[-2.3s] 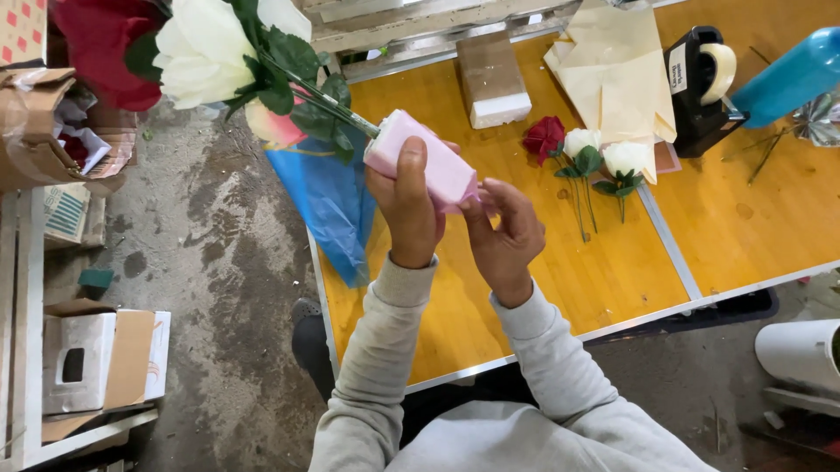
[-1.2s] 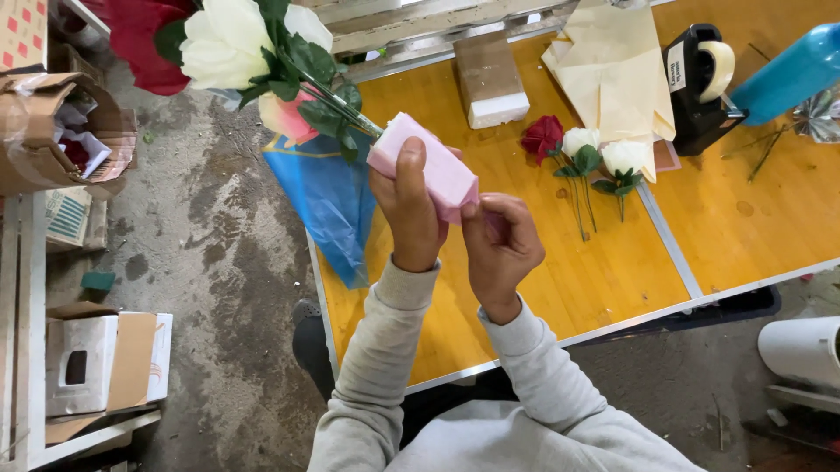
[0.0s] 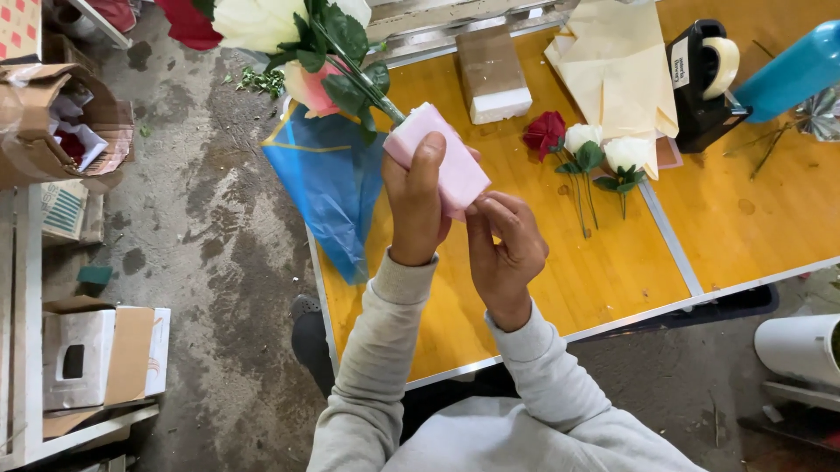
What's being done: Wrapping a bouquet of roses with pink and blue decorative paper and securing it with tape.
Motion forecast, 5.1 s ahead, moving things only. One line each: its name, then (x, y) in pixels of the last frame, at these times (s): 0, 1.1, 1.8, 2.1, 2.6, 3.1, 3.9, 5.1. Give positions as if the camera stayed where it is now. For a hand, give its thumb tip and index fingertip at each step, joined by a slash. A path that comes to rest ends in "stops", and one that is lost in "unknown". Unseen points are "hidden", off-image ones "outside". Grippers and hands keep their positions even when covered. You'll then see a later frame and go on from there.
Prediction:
rose bouquet with pink-wrapped foam base: (352, 72) (351, 75) (406, 60) (422, 65) (400, 66) (372, 61) (394, 90) (458, 78)
left hand: (435, 134)/(437, 123) (439, 139)/(443, 119) (485, 171)/(464, 118) (499, 178)/(468, 112) (490, 164)/(458, 98) (482, 156)/(451, 100) (513, 190)/(502, 109) (530, 163)/(505, 131)
right hand: (472, 202)/(474, 203) (468, 212)/(495, 207) (488, 203)/(509, 211) (496, 202)/(515, 209) (494, 194)/(526, 176) (494, 180)/(502, 175) (495, 201)/(493, 202) (508, 227)/(544, 214)

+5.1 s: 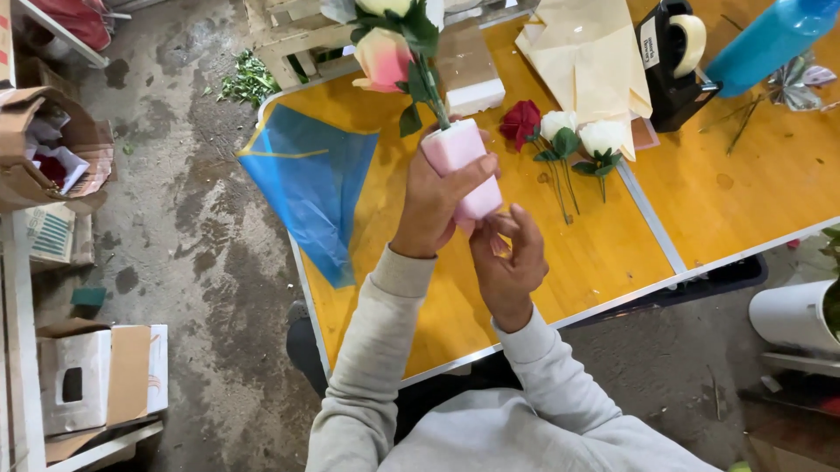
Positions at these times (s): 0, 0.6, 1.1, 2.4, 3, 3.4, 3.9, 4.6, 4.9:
rose bouquet with pink-wrapped foam base: (420, 76) (433, 81) (436, 83) (373, 72) (358, 73) (355, 71) (352, 72) (323, 75) (350, 81)
left hand: (496, 156)/(471, 126) (523, 179)/(485, 134) (523, 183)/(491, 141) (480, 162)/(457, 130) (476, 150)/(447, 117) (469, 148)/(444, 120) (463, 176)/(460, 126) (447, 188)/(456, 130) (466, 211)/(474, 165)
right hand: (485, 220)/(518, 206) (503, 208)/(514, 204) (515, 204)/(525, 205) (527, 205)/(532, 202) (476, 196)/(485, 180) (489, 225)/(513, 191) (505, 203)/(516, 208) (534, 230)/(558, 209) (473, 246)/(516, 200)

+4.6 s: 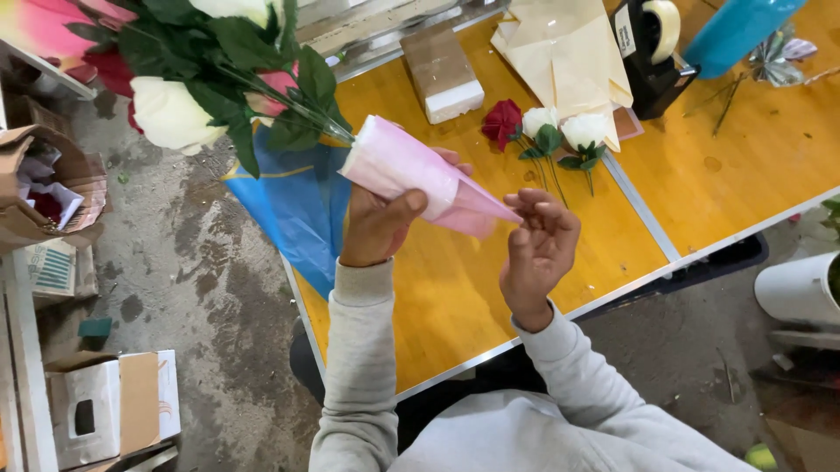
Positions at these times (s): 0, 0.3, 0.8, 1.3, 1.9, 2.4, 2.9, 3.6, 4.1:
rose bouquet with pink-wrapped foam base: (289, 98) (318, 102) (347, 65) (424, 49) (431, 60) (441, 68) (437, 82) (448, 67) (444, 80)
left hand: (424, 199)/(429, 140) (446, 221)/(450, 174) (463, 173)/(405, 123) (470, 182)/(449, 140) (479, 174)/(428, 130) (483, 176)/(430, 129) (448, 179)/(440, 141) (453, 173)/(438, 135) (447, 188)/(428, 135)
right hand: (518, 232)/(542, 210) (459, 254)/(498, 203) (428, 220)/(468, 168) (453, 210)/(450, 171) (496, 155)/(470, 121) (443, 132)/(439, 120) (425, 115)/(423, 106) (441, 127)/(448, 113) (441, 134)/(442, 108)

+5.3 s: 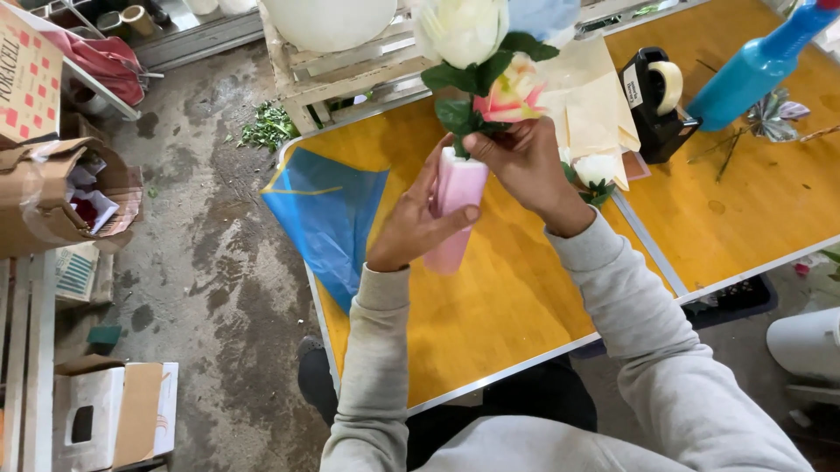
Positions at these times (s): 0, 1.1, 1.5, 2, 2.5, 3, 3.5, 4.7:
rose bouquet with pink-wrapped foam base: (478, 98) (464, 82) (468, 82) (466, 87) (465, 89) (467, 92) stops
left hand: (481, 213)/(450, 138) (481, 211)/(457, 180) (484, 207)/(455, 179) (482, 211)/(458, 176) (479, 207)/(463, 180) (477, 210)/(457, 177) (471, 211)/(450, 177) (472, 214)/(453, 185)
right hand: (455, 133)/(459, 121) (458, 125)/(471, 117) (462, 133)/(474, 115) (463, 122)/(459, 114) (451, 118)/(450, 96) (456, 124)/(473, 138) (449, 138)/(464, 107) (447, 143)/(464, 109)

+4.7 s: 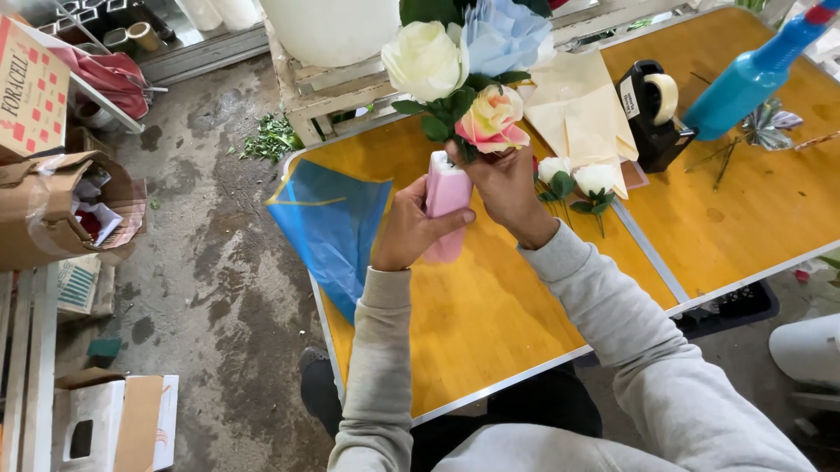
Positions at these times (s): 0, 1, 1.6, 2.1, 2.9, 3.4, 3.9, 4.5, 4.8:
rose bouquet with pink-wrapped foam base: (466, 108) (443, 104) (404, 122) (360, 134) (396, 145) (422, 137) (356, 139) (336, 145) (337, 145)
left hand: (475, 222)/(456, 193) (466, 214)/(436, 172) (453, 179)/(408, 163) (418, 184)/(396, 163) (412, 225)/(445, 181) (469, 210)/(462, 178) (412, 179)/(410, 161) (403, 182)/(393, 160) (401, 178)/(392, 158)
right hand: (450, 153)/(465, 120) (445, 189)/(461, 138) (444, 180)/(452, 167) (465, 217)/(480, 176) (434, 237)/(449, 167) (441, 234)/(476, 172) (461, 284)/(470, 262) (414, 260)/(432, 244) (414, 257)/(426, 236)

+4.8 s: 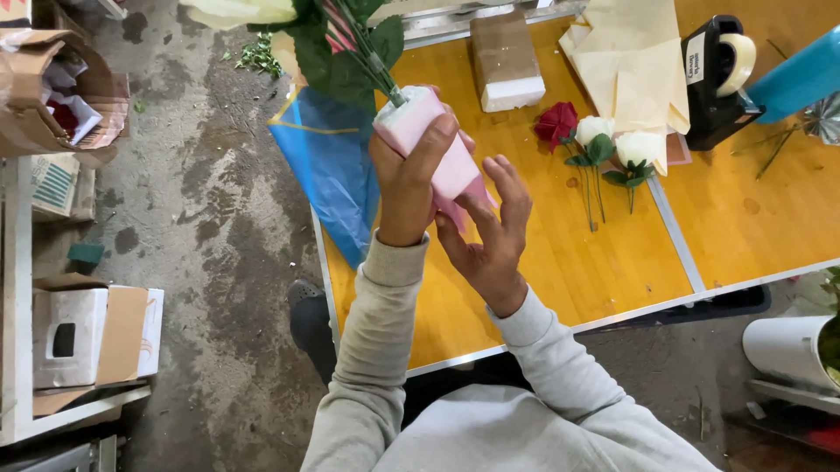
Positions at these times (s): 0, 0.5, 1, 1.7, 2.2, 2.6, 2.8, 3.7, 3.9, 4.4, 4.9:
rose bouquet with pink-wrapped foam base: (370, 63) (352, 62) (357, 64) (361, 64) (370, 64) (355, 67) (353, 66) (370, 66) (362, 67) (345, 60) (360, 59)
left hand: (446, 117)/(434, 89) (438, 117)/(425, 92) (439, 116)/(425, 94) (433, 117)/(434, 93) (441, 121)/(439, 95) (418, 119)/(424, 92) (413, 120)/(426, 93) (435, 125)/(441, 97) (427, 119)/(433, 94) (425, 115)/(422, 86) (440, 115)/(436, 88)
right hand: (439, 211)/(456, 190) (442, 202)/(450, 189) (446, 201)/(458, 194) (450, 206)/(463, 191) (458, 218)/(482, 199) (448, 217)/(472, 205) (449, 222)/(453, 224) (458, 238)/(458, 230) (445, 235)/(452, 225) (493, 201)/(509, 191) (499, 200)/(494, 198)

